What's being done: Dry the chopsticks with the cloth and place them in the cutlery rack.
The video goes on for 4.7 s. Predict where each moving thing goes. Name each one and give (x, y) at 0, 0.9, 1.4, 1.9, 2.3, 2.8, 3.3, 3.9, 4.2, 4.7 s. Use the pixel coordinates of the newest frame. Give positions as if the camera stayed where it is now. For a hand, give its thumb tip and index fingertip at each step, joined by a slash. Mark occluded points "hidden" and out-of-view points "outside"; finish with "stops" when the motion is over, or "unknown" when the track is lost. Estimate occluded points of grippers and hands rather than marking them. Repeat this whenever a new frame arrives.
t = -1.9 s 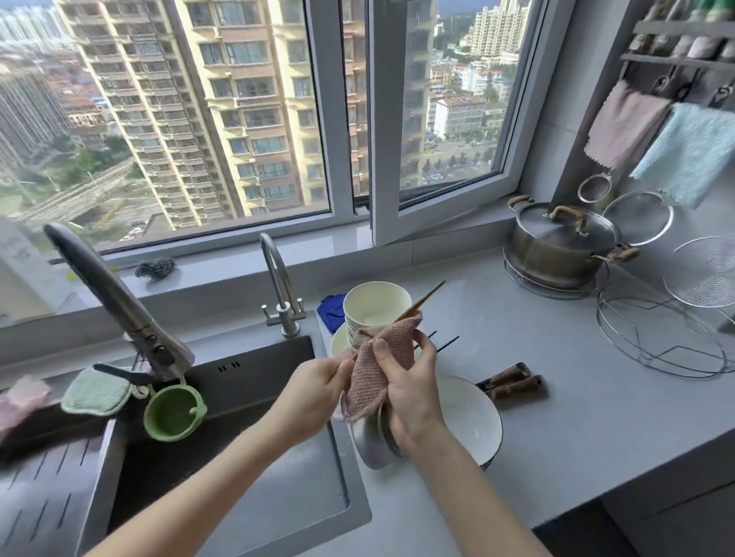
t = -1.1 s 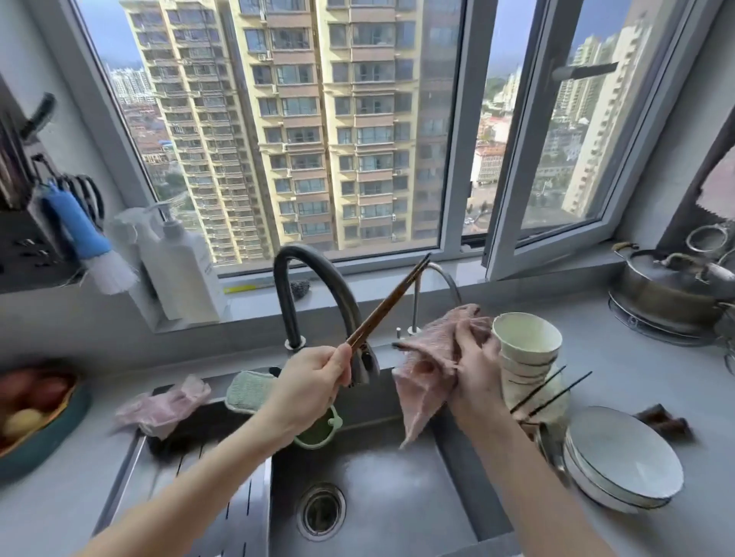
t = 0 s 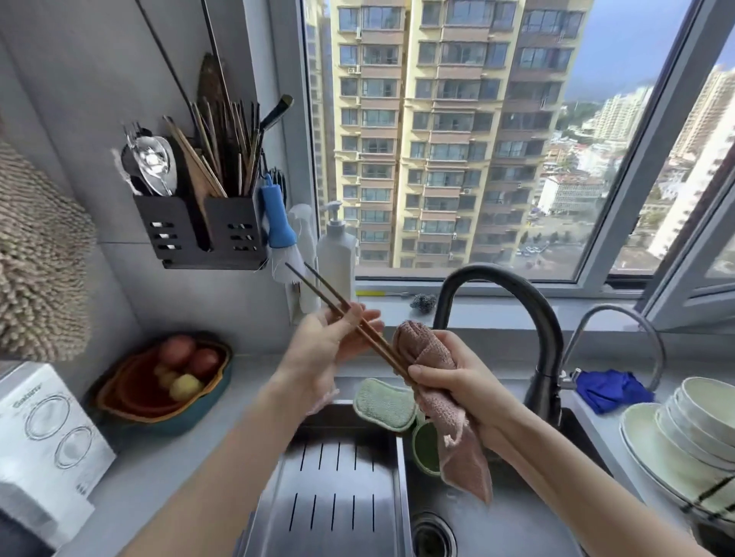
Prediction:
pink dish cloth: (446, 411) (390, 255) (351, 266) (361, 296) (375, 299) (470, 325) outside outside outside outside
brown wooden chopsticks: (358, 327) (313, 328) (153, 75) (228, 140) (234, 154) hidden hidden hidden hidden hidden
black chopsticks: (714, 500) hidden hidden hidden hidden hidden hidden (689, 484) (676, 489) (688, 450)
left hand: (358, 303)/(362, 309) (324, 327)/(320, 333) (184, 82)/(183, 88) (245, 178)/(229, 168) (241, 161)/(230, 164) (304, 111)/(303, 109) outside (734, 505)/(696, 501) (698, 491)/(689, 490) (709, 479)/(717, 508)
right hand: (406, 377)/(409, 344) (379, 224)/(393, 205) (335, 241)/(342, 217) (347, 276)/(349, 251) (359, 279)/(364, 255) (442, 294)/(449, 263) outside outside outside outside

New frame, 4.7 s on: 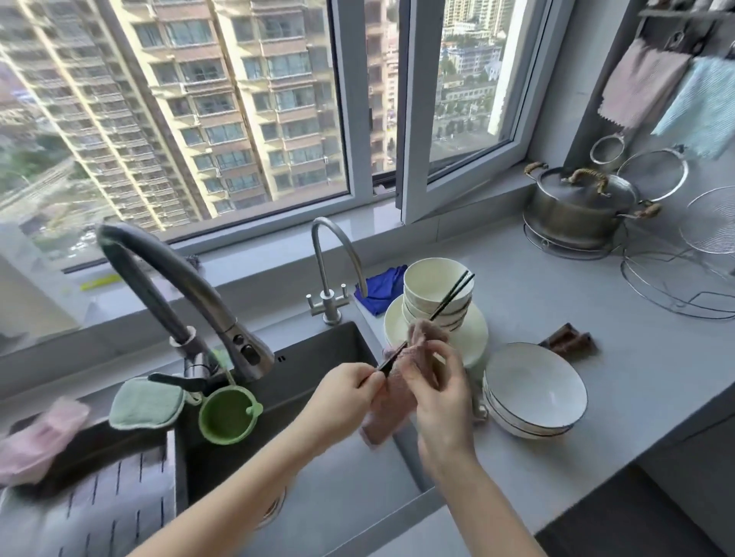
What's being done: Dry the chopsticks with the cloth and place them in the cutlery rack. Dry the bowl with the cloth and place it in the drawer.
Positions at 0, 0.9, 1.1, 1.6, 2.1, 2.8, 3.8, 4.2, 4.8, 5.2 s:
pink dish cloth: (400, 388) (304, 366) (291, 373) (201, 438) (127, 413) outside outside (282, 407) (563, 374) (572, 355)
black chopsticks: (423, 327) (321, 334) (312, 363) (208, 370) outside hidden hidden hidden hidden hidden
left hand: (378, 373)/(375, 401) (292, 392)/(291, 428) (301, 428)/(297, 456) (150, 289)/(176, 294) outside unknown
right hand: (402, 358)/(418, 347) (315, 337)/(334, 325) (303, 358)/(316, 343) (209, 401)/(215, 358) (100, 386)/(77, 367) outside outside (262, 361)/(258, 322) (557, 349)/(566, 304) (564, 334)/(568, 294)

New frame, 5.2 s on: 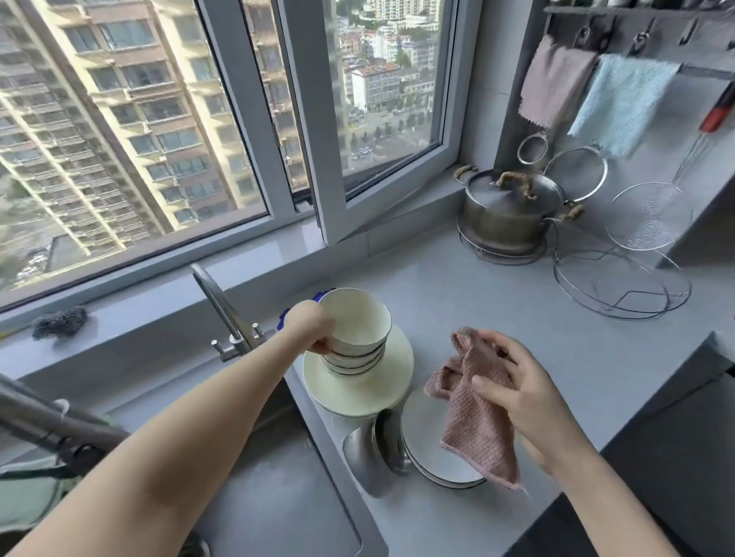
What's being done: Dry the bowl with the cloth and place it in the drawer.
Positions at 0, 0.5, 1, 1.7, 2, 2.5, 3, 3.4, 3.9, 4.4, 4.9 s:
pink dish cloth: (477, 408) (487, 399) (432, 354) (317, 302) (337, 442) (293, 409) (278, 549) outside (274, 500) (332, 484) (320, 465)
small cream bowl: (354, 320) (355, 317) (346, 294) (332, 377) (335, 377) (322, 386) (330, 428) (347, 460) (359, 426) (379, 395) (365, 386)
left hand: (321, 334)/(331, 340) (324, 304)/(345, 264) (305, 301)/(319, 264) (282, 316)/(294, 362) (293, 325)/(306, 357) (263, 352)/(301, 357) (284, 393)/(302, 422) (293, 407)/(332, 419) (297, 392)/(317, 425) (316, 411)/(337, 412) (306, 392)/(336, 372)
right hand: (470, 381)/(470, 336) (485, 370)/(488, 326) (425, 332)/(453, 297) (296, 361)/(293, 365) (290, 390)/(268, 392) (321, 398)/(314, 373) (271, 522)/(229, 477) outside/(285, 472) (275, 526)/(259, 472) (334, 480)/(324, 466) (323, 458)/(319, 457)

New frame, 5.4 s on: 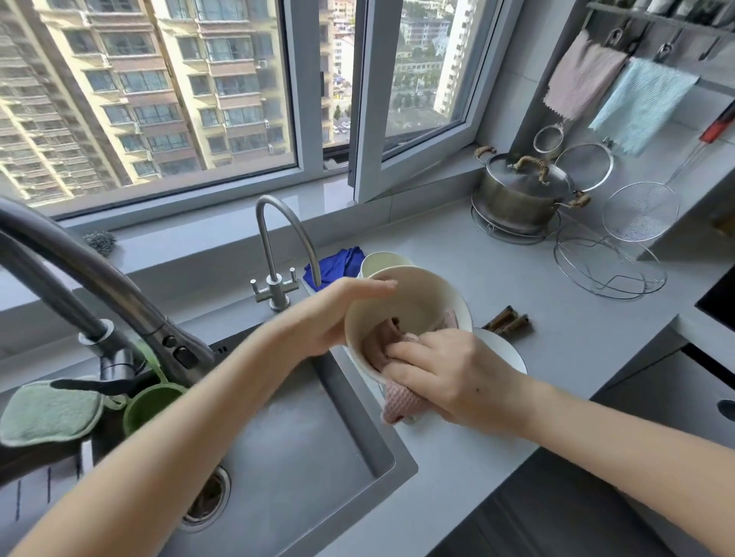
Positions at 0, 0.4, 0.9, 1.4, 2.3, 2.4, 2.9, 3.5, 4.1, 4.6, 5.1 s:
pink dish cloth: (397, 379) (396, 392) (478, 272) (485, 246) (485, 270) (471, 282) (599, 359) outside hidden hidden hidden
small cream bowl: (408, 322) (408, 331) (403, 283) (451, 254) (452, 220) (447, 217) (494, 251) outside hidden hidden outside
left hand: (401, 295)/(412, 305) (384, 312)/(398, 321) (378, 289)/(398, 291) (421, 310)/(418, 319) (405, 212)/(399, 222) (396, 204)/(388, 215) (434, 252)/(435, 245) outside outside outside outside
right hand: (405, 369)/(393, 361) (396, 383)/(393, 375) (443, 313)/(472, 233) (489, 221)/(480, 176) (512, 196)/(479, 215) (500, 206)/(453, 219) (625, 317)/(612, 309) outside unknown

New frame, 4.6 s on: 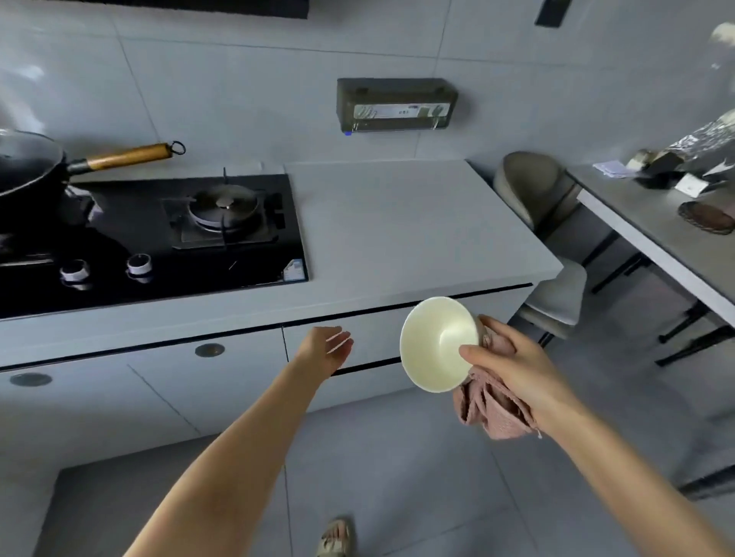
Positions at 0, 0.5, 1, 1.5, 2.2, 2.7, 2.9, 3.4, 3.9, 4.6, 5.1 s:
pink dish cloth: (491, 402) (506, 282) (504, 276) (474, 346) (475, 403) (465, 399) (439, 366) (302, 478) outside hidden hidden
small cream bowl: (441, 343) (465, 259) (465, 263) (446, 331) (455, 387) (447, 393) (463, 384) hidden hidden hidden hidden
gray drawer with wire dish rack: (402, 335) (405, 332) (396, 344) (440, 397) (460, 417) (460, 417) (460, 417) (460, 417) hidden hidden hidden
left hand: (339, 335)/(344, 334) (366, 311)/(374, 309) (360, 331)/(361, 331) (375, 403)/(384, 405) (415, 391)/(388, 383) (414, 388)/(387, 378) (396, 385)/(377, 380) (248, 492)/(226, 483) outside unknown
right hand: (460, 349)/(464, 321) (478, 262)/(470, 247) (474, 265)/(460, 246) (445, 334)/(437, 311) (448, 386)/(459, 382) (439, 382)/(446, 371) (420, 353)/(421, 340) (280, 454)/(276, 463) outside unknown

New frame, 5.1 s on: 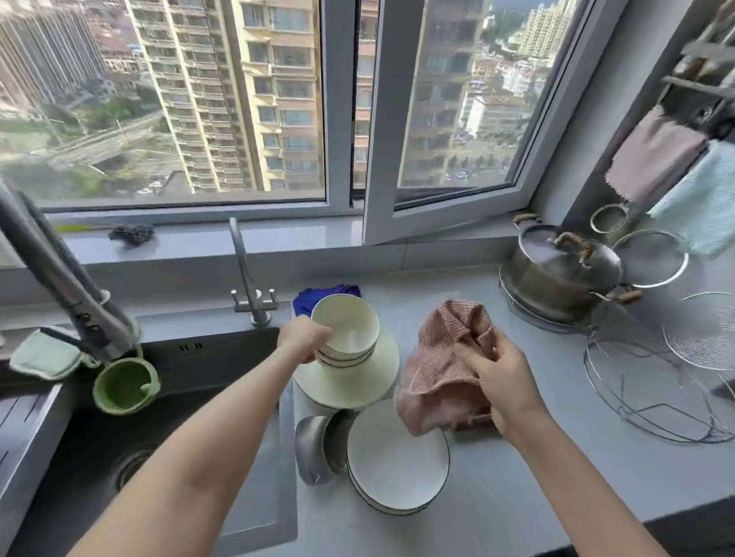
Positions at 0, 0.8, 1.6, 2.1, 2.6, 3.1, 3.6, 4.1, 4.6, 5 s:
pink dish cloth: (446, 370) (444, 316) (388, 281) (344, 303) (379, 292) (341, 331) (349, 364) (347, 381) (344, 407) (340, 368)
small cream bowl: (345, 325) (349, 322) (338, 300) (332, 322) (350, 328) (359, 322) (372, 334) (363, 344) (353, 372) (369, 339)
left hand: (326, 334)/(320, 338) (326, 306)/(331, 293) (335, 260)/(329, 283) (338, 269)/(340, 298) (330, 280)/(348, 303) (351, 268)/(366, 292) (364, 282)/(356, 315) (372, 297)/(370, 326) (364, 329)/(365, 348) (346, 328)/(357, 327)
right hand: (451, 344)/(454, 326) (446, 300)/(447, 287) (387, 279)/(385, 257) (325, 335)/(312, 334) (383, 280)/(377, 263) (329, 346)/(332, 321) (326, 372)/(326, 325) (363, 387)/(334, 358) (365, 409)/(332, 392) (347, 386)/(328, 343)

